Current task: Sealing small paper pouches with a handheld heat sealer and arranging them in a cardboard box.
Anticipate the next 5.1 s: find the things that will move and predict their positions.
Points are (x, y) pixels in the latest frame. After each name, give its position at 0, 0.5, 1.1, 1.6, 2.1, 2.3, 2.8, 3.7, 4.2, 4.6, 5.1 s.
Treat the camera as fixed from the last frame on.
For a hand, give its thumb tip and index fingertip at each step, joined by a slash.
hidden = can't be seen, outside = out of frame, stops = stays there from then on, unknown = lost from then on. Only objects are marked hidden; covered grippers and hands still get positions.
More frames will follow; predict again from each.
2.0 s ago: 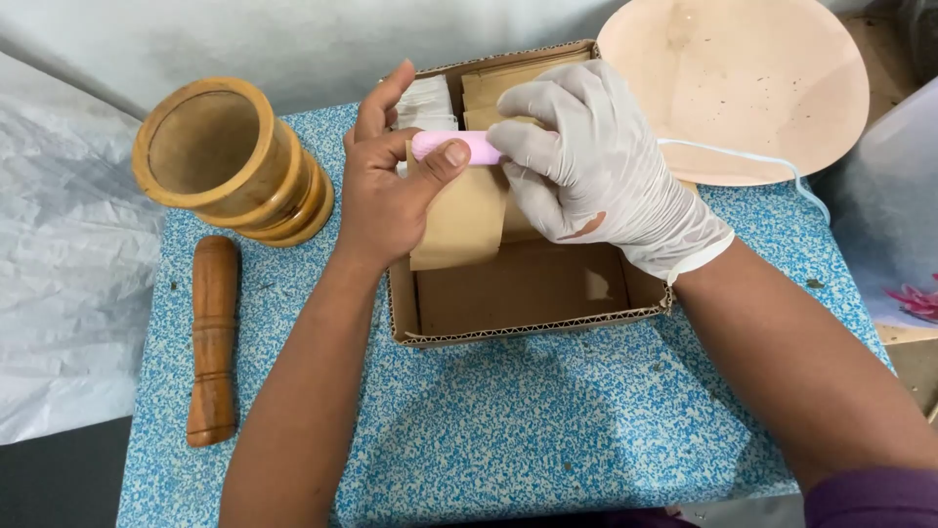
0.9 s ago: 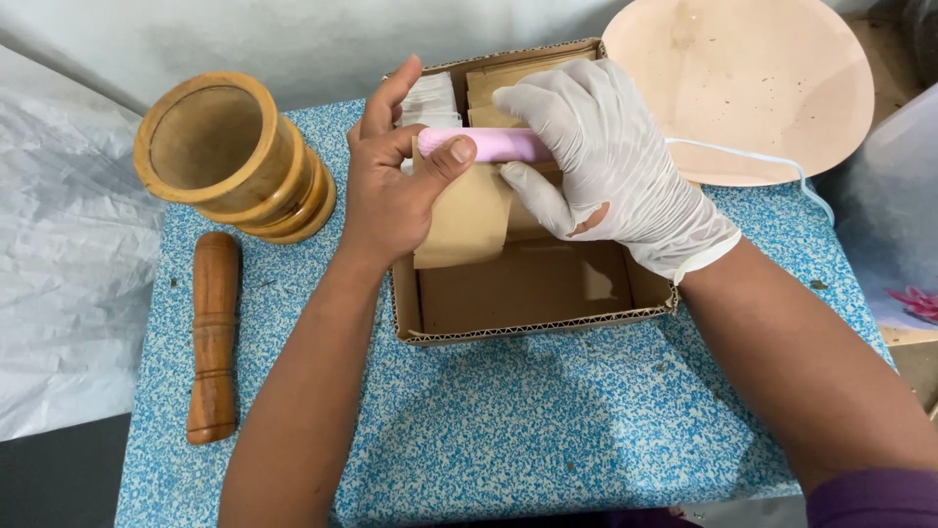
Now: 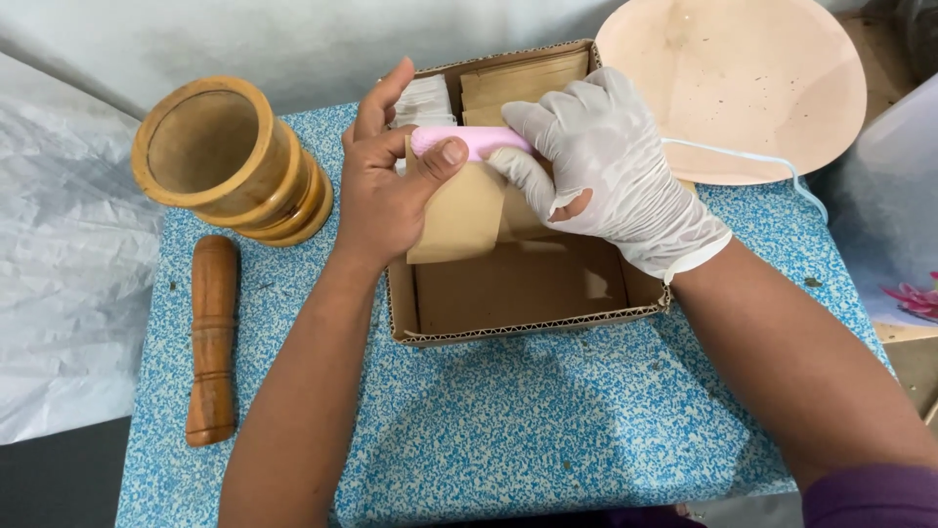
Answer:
pink handheld heat sealer: (488, 142) (489, 138) (488, 143) (492, 146) (488, 132) (498, 113) (492, 120) (492, 122) (515, 142) (617, 163) (810, 182)
brown paper pouch: (457, 204) (461, 193) (466, 201) (464, 174) (475, 228) (490, 255) (485, 256) (477, 217) (504, 211) stops
left hand: (459, 146)/(456, 159) (480, 168)/(468, 134) (479, 169)/(468, 142) (500, 185)/(479, 156) (489, 176)/(472, 153) (486, 191)/(470, 168) (484, 250)/(457, 171) (455, 223)/(424, 128) (459, 165)/(438, 78) (549, 175)/(555, 90) (703, 187)/(741, 103)
right hand: (492, 143)/(537, 147) (505, 143)/(547, 144) (513, 139)/(561, 166) (512, 143)/(565, 164) (503, 143)/(538, 118) (504, 139)/(532, 92) (498, 145)/(530, 98) (492, 158)/(525, 100) (530, 186)/(533, 86) (618, 197)/(621, 140) (792, 230)/(813, 156)

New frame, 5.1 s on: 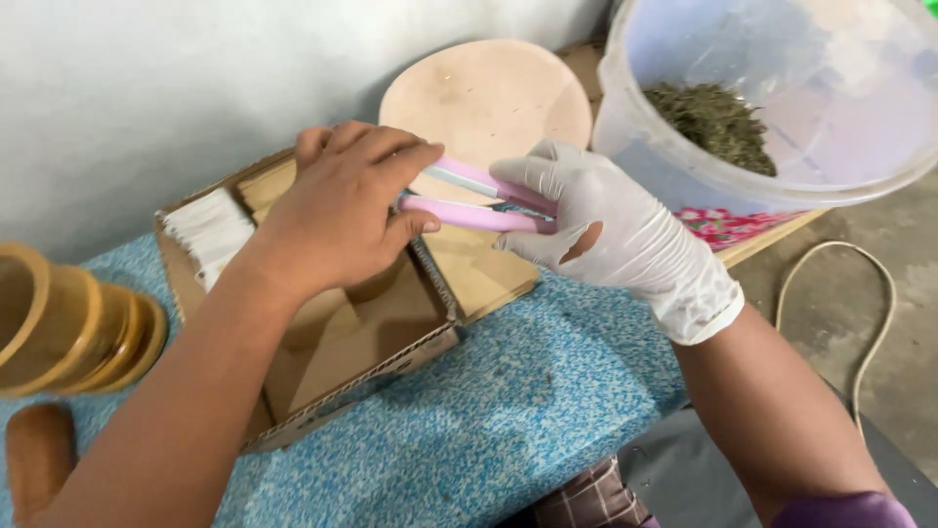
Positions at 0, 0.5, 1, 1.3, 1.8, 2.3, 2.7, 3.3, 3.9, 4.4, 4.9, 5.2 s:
pink handheld heat sealer: (481, 201) (574, 225) (570, 235) (559, 229) (540, 220) stops
brown paper pouch: (319, 311) (319, 311) (319, 311) (319, 311) (277, 297) (303, 264) (321, 292) (324, 274) (322, 275) (333, 283) stops
left hand: (434, 221)/(438, 151) (530, 224)/(549, 192) (501, 193)/(523, 177) (311, 233)/(305, 171) (231, 347)/(178, 272) (250, 283)/(249, 252) (293, 302)/(276, 246) (303, 292)/(268, 245) (290, 288)/(273, 271) (290, 275)/(284, 258) (288, 302)/(280, 258) (287, 302)/(272, 262)
right hand: (501, 236)/(494, 177) (580, 261)/(596, 221) (560, 267)/(579, 213) (398, 262)/(399, 207) (259, 276)/(215, 239) (328, 250)/(309, 185) (367, 286)/(334, 227) (367, 289)/(300, 207) (364, 267)/(314, 220) (361, 269)/(329, 216) (386, 256)/(357, 218) (354, 278)/(309, 217)

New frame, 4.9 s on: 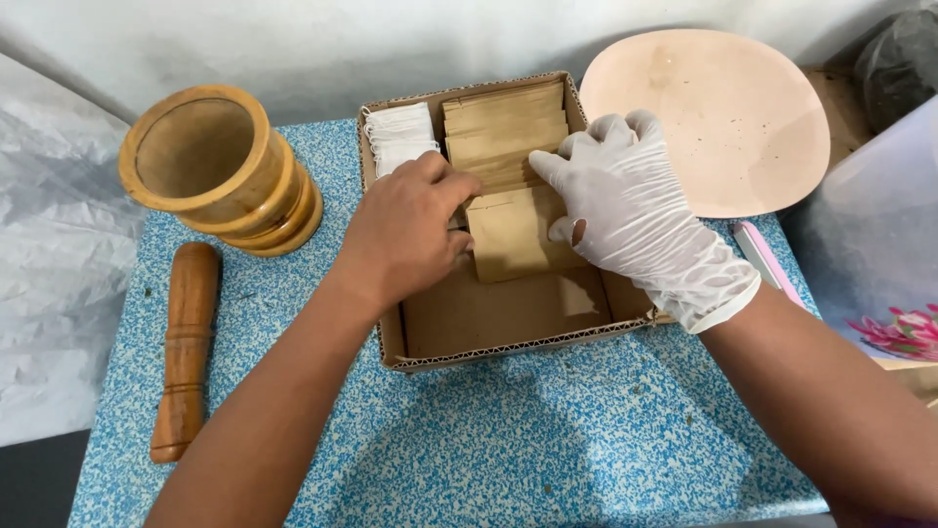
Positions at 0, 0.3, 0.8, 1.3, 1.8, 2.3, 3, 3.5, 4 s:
white tea bag with string: hidden hidden hidden hidden (418, 166) (435, 154) (536, 183) (538, 226) (546, 251)
left hand: (464, 241)/(473, 194) (463, 240)/(464, 196) (376, 212)/(387, 208) (386, 208)/(388, 198) (386, 176)/(383, 187) (412, 151)/(397, 151) (517, 192)/(508, 138) (515, 231)/(512, 181) (506, 236)/(504, 198)
right hand: (571, 230)/(564, 181) (537, 242)/(523, 164) (488, 218)/(454, 171) (481, 221)/(459, 169) (470, 189)/(458, 116) (470, 161)/(451, 94) (566, 205)/(567, 99) (562, 219)/(531, 143) (557, 221)/(532, 157)

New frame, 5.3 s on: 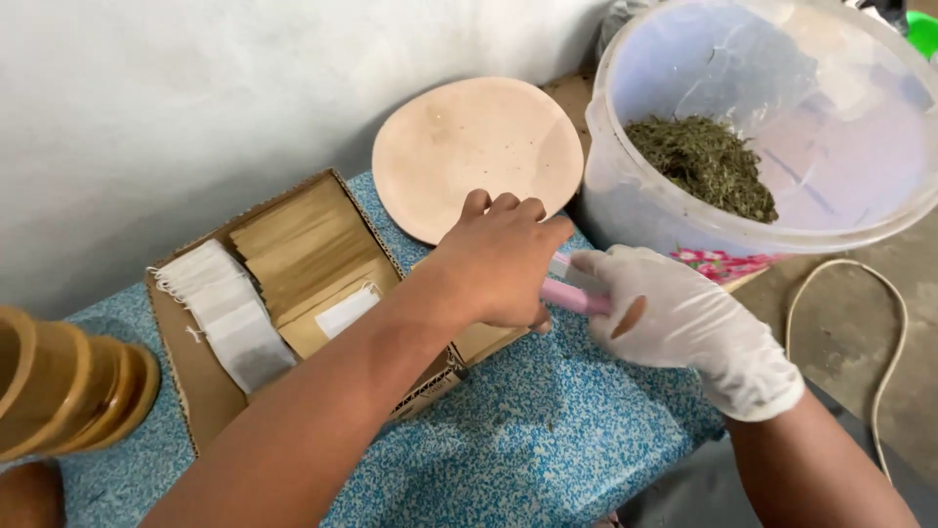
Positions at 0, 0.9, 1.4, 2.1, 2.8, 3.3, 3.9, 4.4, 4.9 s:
pink handheld heat sealer: (575, 287) (308, 294) (339, 288) (323, 259) (305, 288) (299, 288) (297, 299) (310, 294) (312, 293)
white tea bag with string: (349, 312) (349, 312) (359, 351) (297, 318) (303, 329) (301, 328) (286, 339) (295, 341) (301, 338)
left hand: (544, 334)/(555, 247) (309, 357)/(294, 305) (315, 348)/(337, 307) (267, 329)/(226, 288) (270, 327)/(210, 294) (271, 330)/(215, 293) (259, 345)/(217, 307) (268, 345)/(230, 308) (271, 339)/(230, 308)
right hand: (598, 313)/(572, 257) (313, 335)/(275, 306) (349, 311)/(301, 301) (308, 303)/(257, 255) (298, 291)/(271, 310) (288, 296)/(291, 316) (285, 329)/(251, 310) (301, 319)/(269, 292) (306, 318)/(275, 291)

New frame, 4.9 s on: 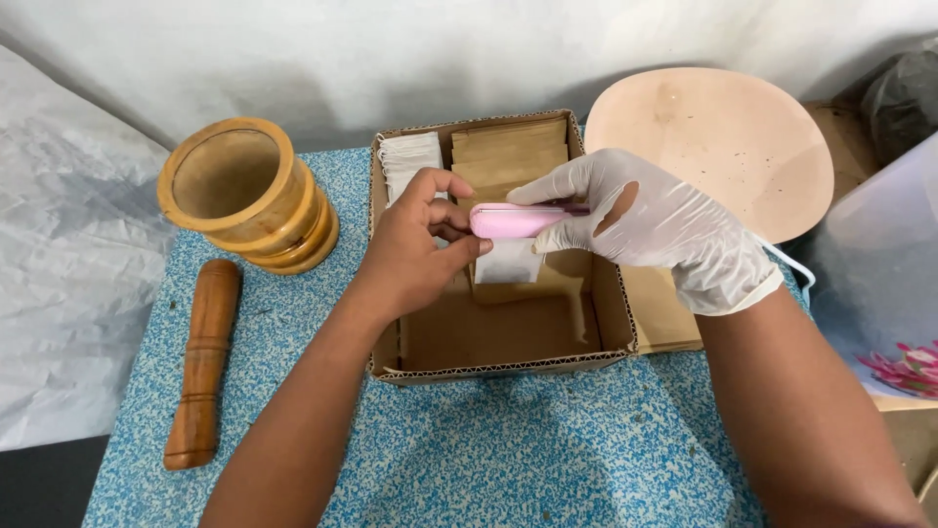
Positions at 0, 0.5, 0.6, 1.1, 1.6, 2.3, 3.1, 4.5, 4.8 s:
pink handheld heat sealer: (528, 220) (527, 215) (525, 213) (511, 212) (509, 208) (505, 207) (507, 205) (495, 193) (496, 193)
white tea bag with string: (507, 257) (508, 249) (506, 247) (484, 246) (478, 246) (475, 246) (472, 249) (464, 243) (465, 242)
left hand: (488, 246)/(467, 202) (487, 242)/(467, 200) (485, 240)/(466, 197) (486, 228)/(475, 201) (479, 218)/(464, 208) (477, 218)/(464, 203) (473, 214)/(461, 202) (460, 193)/(454, 196) (461, 194)/(454, 195)
right hand: (539, 241)/(511, 204) (533, 233)/(500, 205) (543, 234)/(537, 235) (526, 228)/(495, 196) (520, 221)/(515, 165) (510, 235)/(507, 154) (512, 241)/(514, 170) (509, 198)/(510, 150) (518, 201)/(513, 144)

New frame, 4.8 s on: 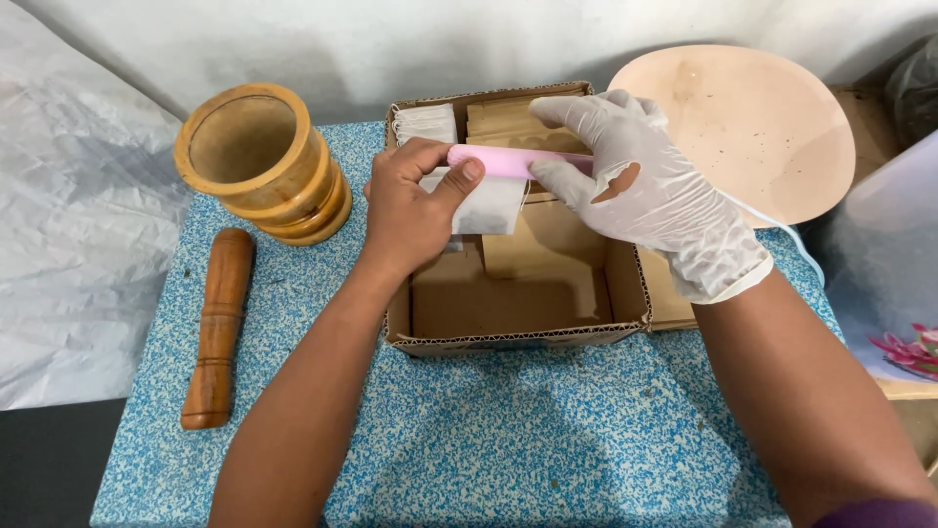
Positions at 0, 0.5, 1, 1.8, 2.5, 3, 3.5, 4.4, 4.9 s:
right hand: (539, 168)/(536, 111) (526, 164)/(519, 129) (542, 163)/(530, 123) (534, 164)/(529, 124) (534, 168)/(526, 127) (537, 173)/(515, 155) stops

